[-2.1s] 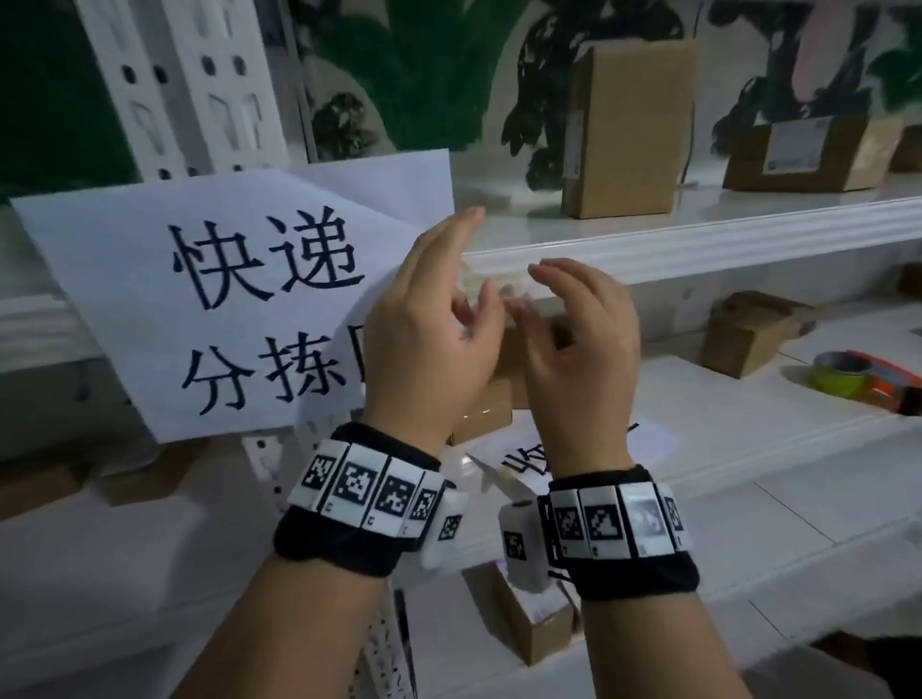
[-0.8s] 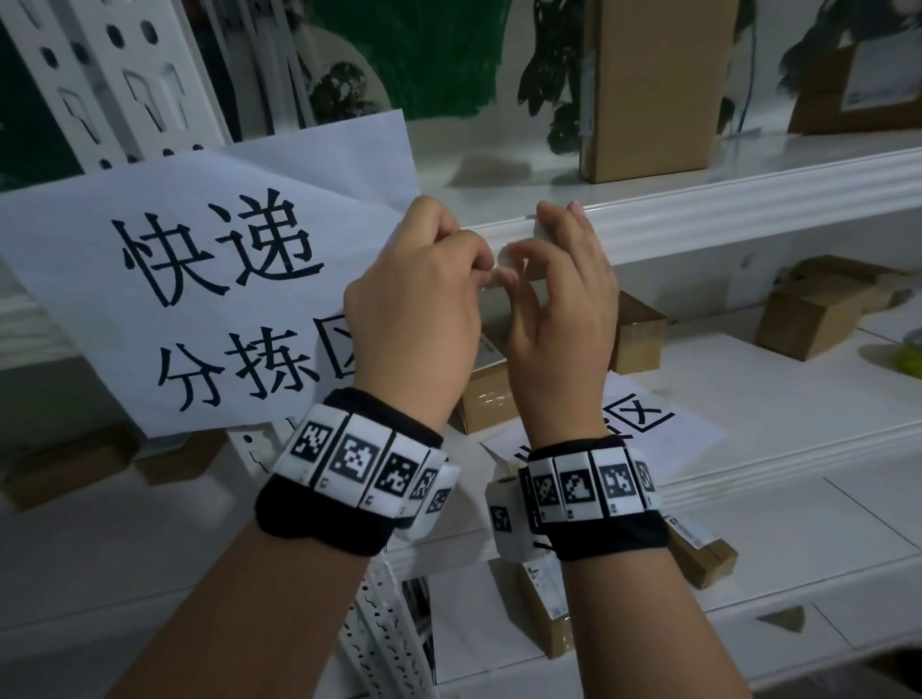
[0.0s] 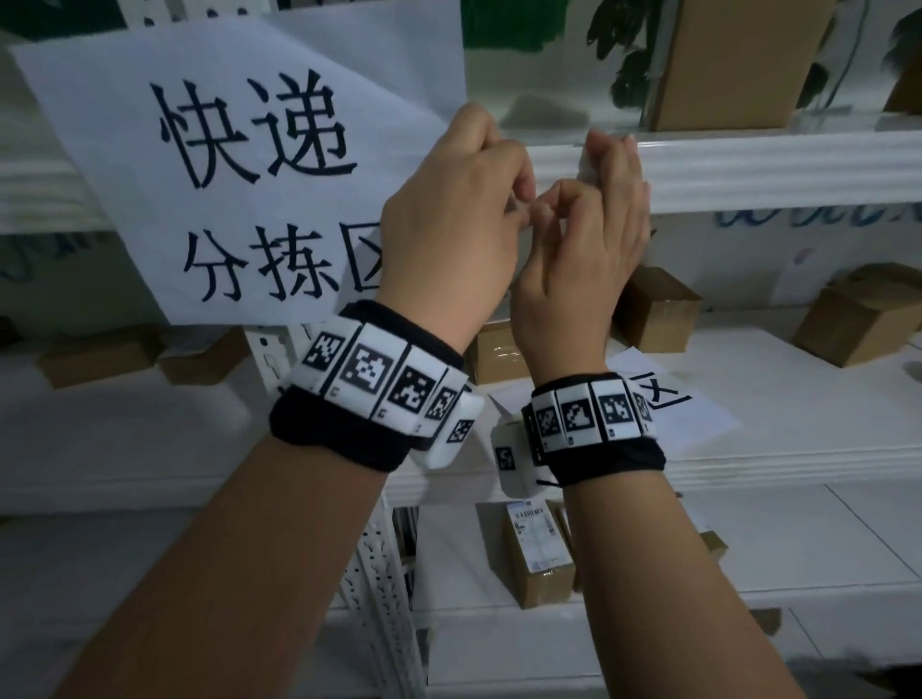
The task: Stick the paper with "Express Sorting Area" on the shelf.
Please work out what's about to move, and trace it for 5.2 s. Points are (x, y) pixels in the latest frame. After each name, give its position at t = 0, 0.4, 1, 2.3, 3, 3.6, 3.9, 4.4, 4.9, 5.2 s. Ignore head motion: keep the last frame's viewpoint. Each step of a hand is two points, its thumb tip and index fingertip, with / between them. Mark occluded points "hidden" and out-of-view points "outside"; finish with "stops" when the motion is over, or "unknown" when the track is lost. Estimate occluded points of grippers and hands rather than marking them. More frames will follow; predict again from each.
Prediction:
white paper sign printed 快递分拣区: (262, 180) (262, 180) (262, 180) (193, 202) (48, 231) (122, 249) (81, 258) (4, 311) (143, 317) (165, 334)
left hand: (519, 204)/(518, 193) (510, 203)/(519, 203) (465, 194)/(471, 183) (161, 197)/(188, 155) outside outside outside outside (39, 196)/(2, 176) (50, 186)/(53, 203)
right hand: (552, 218)/(540, 217) (552, 212)/(542, 212) (496, 215)/(500, 210) (204, 230)/(179, 295) outside (83, 292)/(98, 198) (69, 280)/(138, 215) outside/(15, 218) (87, 261)/(95, 198) (115, 260)/(97, 205)

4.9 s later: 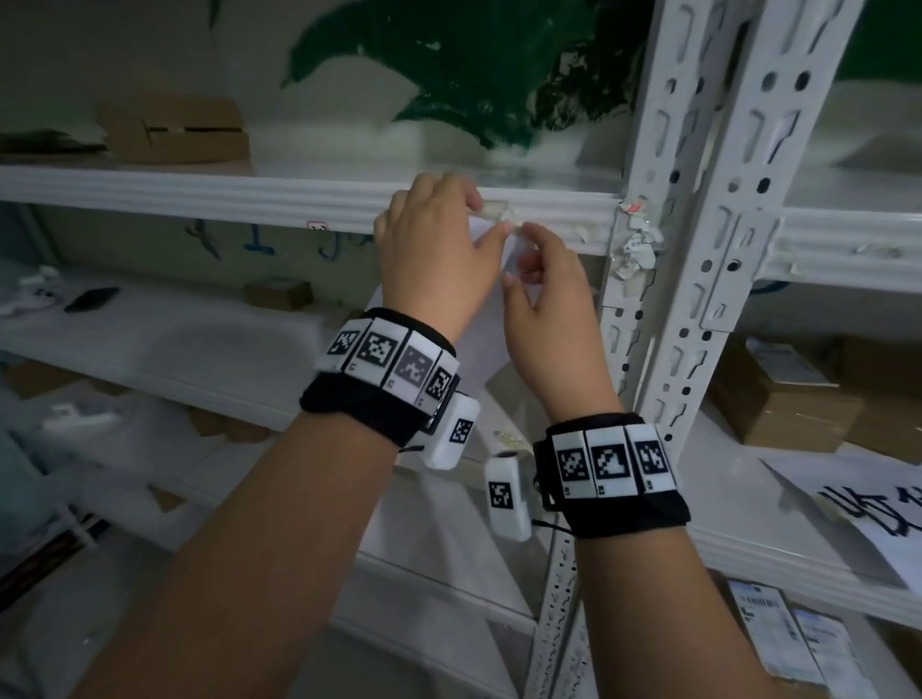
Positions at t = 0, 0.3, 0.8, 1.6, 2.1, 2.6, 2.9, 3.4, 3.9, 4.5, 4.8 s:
white paper sign printed 快递分拣区: (483, 317) (495, 334) (473, 356) (361, 403) (410, 460) (421, 421) (429, 379) (422, 394) (436, 389) (445, 406) (435, 407)
left hand: (504, 220)/(476, 200) (505, 211)/(493, 223) (480, 238)/(475, 246) (329, 322)/(325, 315) (388, 309)/(388, 301) (363, 369)/(367, 380) (303, 356)/(318, 353) (297, 374)/(287, 382) (350, 409)/(349, 414) (372, 419)/(368, 452) (384, 423)/(389, 447)
right hand: (514, 275)/(530, 223) (529, 276)/(526, 228) (503, 280)/(491, 245) (325, 445)/(341, 350) (456, 403)/(437, 393) (481, 386)/(505, 327) (510, 445)/(616, 460) (505, 480)/(513, 475) (489, 449)/(496, 450) (491, 445)/(493, 459) (472, 429)/(491, 459)

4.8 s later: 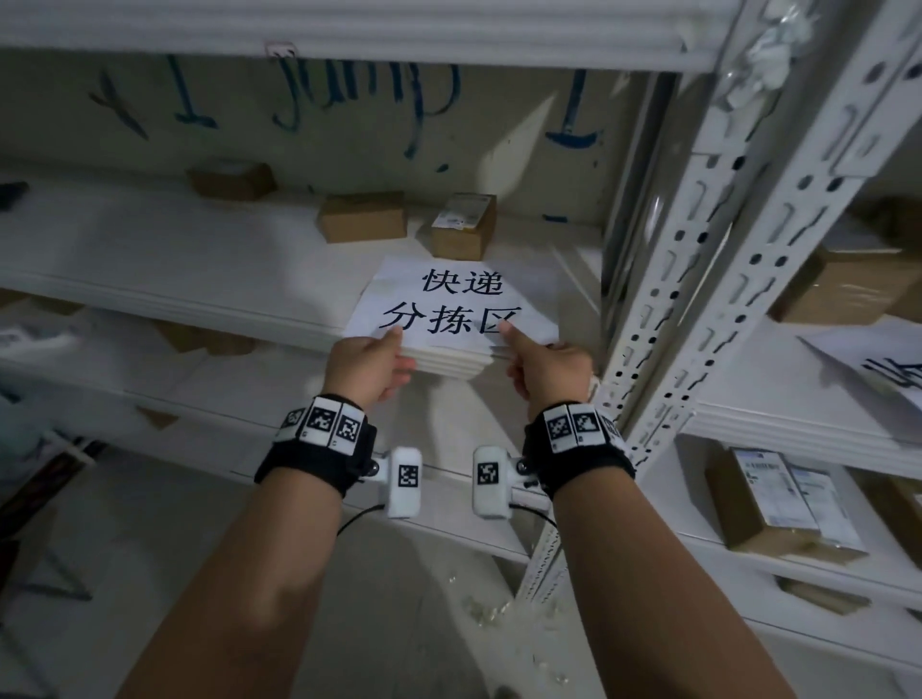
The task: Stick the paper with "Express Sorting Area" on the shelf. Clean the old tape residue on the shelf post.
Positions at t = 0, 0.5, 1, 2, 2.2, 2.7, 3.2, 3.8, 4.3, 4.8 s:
left hand: (396, 324)/(404, 350) (448, 298)/(454, 318) (866, 221)/(831, 256) outside outside outside outside outside (908, 82)/outside outside
right hand: (498, 325)/(522, 355) (540, 317)/(561, 331) outside outside outside outside outside (891, 261)/outside outside outside

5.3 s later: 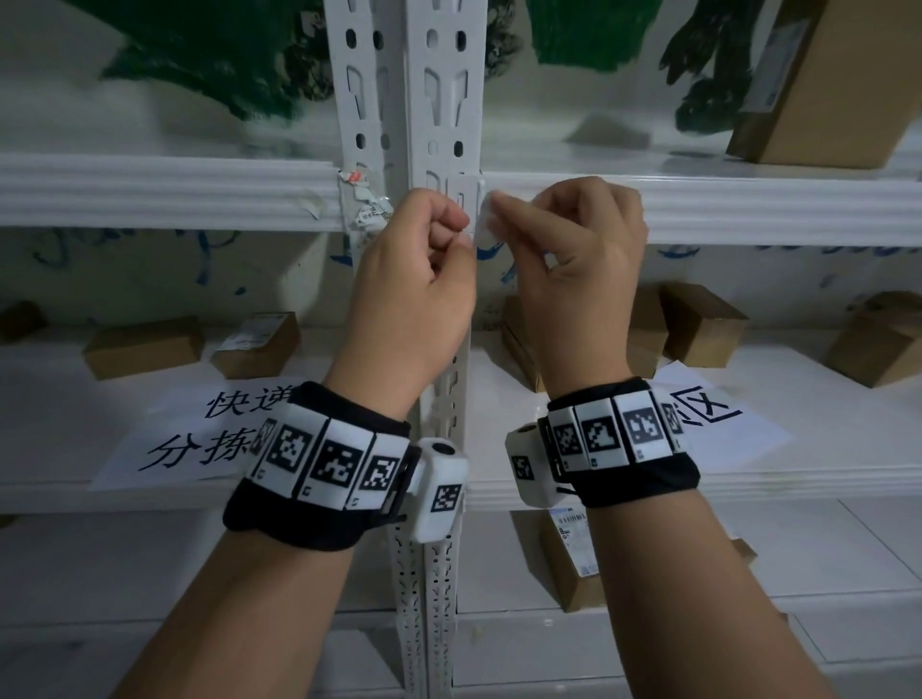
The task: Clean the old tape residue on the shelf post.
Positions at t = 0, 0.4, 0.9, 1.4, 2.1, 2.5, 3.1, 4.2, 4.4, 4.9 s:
right hand: (506, 212)/(506, 197) (497, 221)/(503, 212) (490, 228)/(498, 216) (490, 202)/(495, 204) (497, 222)/(500, 215) (503, 225)/(504, 217) (511, 224)/(515, 220) (508, 216)/(506, 224) (511, 215)/(508, 223) (511, 219)/(499, 217)

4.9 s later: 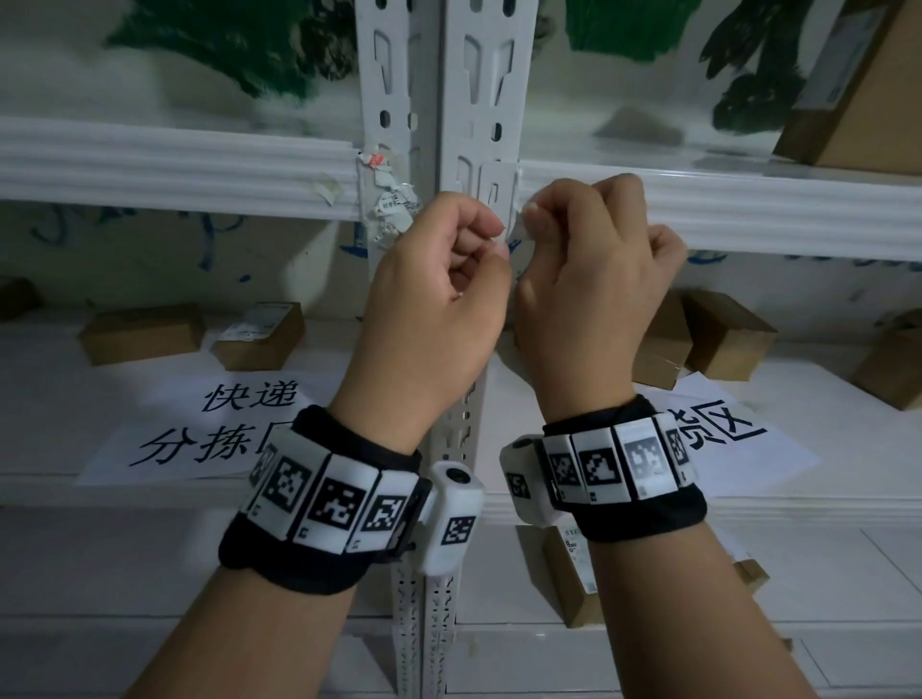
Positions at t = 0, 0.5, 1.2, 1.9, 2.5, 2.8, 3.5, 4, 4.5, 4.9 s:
clump of white and orange tape residue: (389, 196) (389, 196) (389, 196) (389, 196) (389, 196) (389, 196) (379, 178) (378, 180) (388, 191) (386, 195)
left hand: (493, 248)/(497, 237) (493, 249)/(497, 239) (493, 255)/(498, 239) (442, 298)/(455, 295) (349, 304)/(365, 309) (311, 271)/(349, 237) (320, 252)/(359, 225) (319, 261)/(364, 231) (353, 239)/(362, 214) (353, 224)/(363, 218)
right hand: (548, 216)/(535, 213) (543, 211)/(535, 211) (580, 256)/(562, 250) (490, 333)/(497, 314) (379, 381)/(376, 347) (399, 272)/(393, 192) (390, 168)/(390, 173) (416, 159)/(406, 170) (391, 207)/(406, 198) (395, 220)/(411, 215)

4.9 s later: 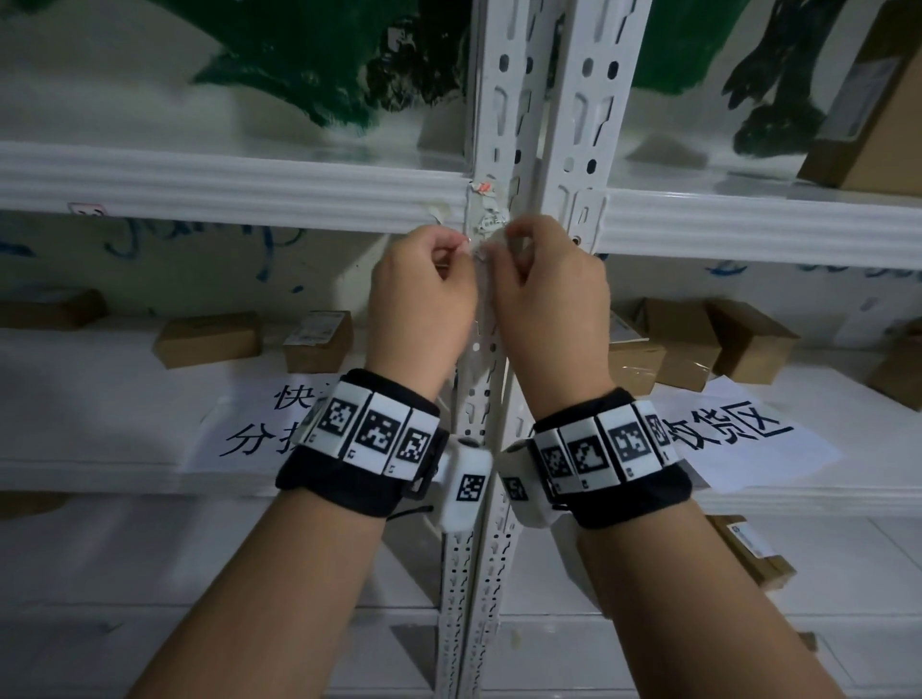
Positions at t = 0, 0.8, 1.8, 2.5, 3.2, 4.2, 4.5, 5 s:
clump of white and orange tape residue: (486, 215) (487, 209) (481, 294) hidden hidden hidden hidden hidden
small translucent tape scrap: (436, 213) (436, 213) (436, 213) (434, 215) (438, 215) (417, 226) (418, 260) hidden
left hand: (461, 239)/(465, 234) (489, 238)/(501, 247) (469, 278)/(475, 280) (439, 215)/(432, 206) (423, 210)/(424, 208) (415, 233)/(396, 192) (399, 251)/(404, 197) (455, 261)/(460, 241)
right hand: (499, 236)/(508, 232) (519, 265)/(519, 221) (482, 303)/(472, 270) (465, 356)/(458, 340) (460, 250)/(446, 207) (434, 210)/(431, 220) (429, 253)/(434, 262) (472, 336)/(469, 330)

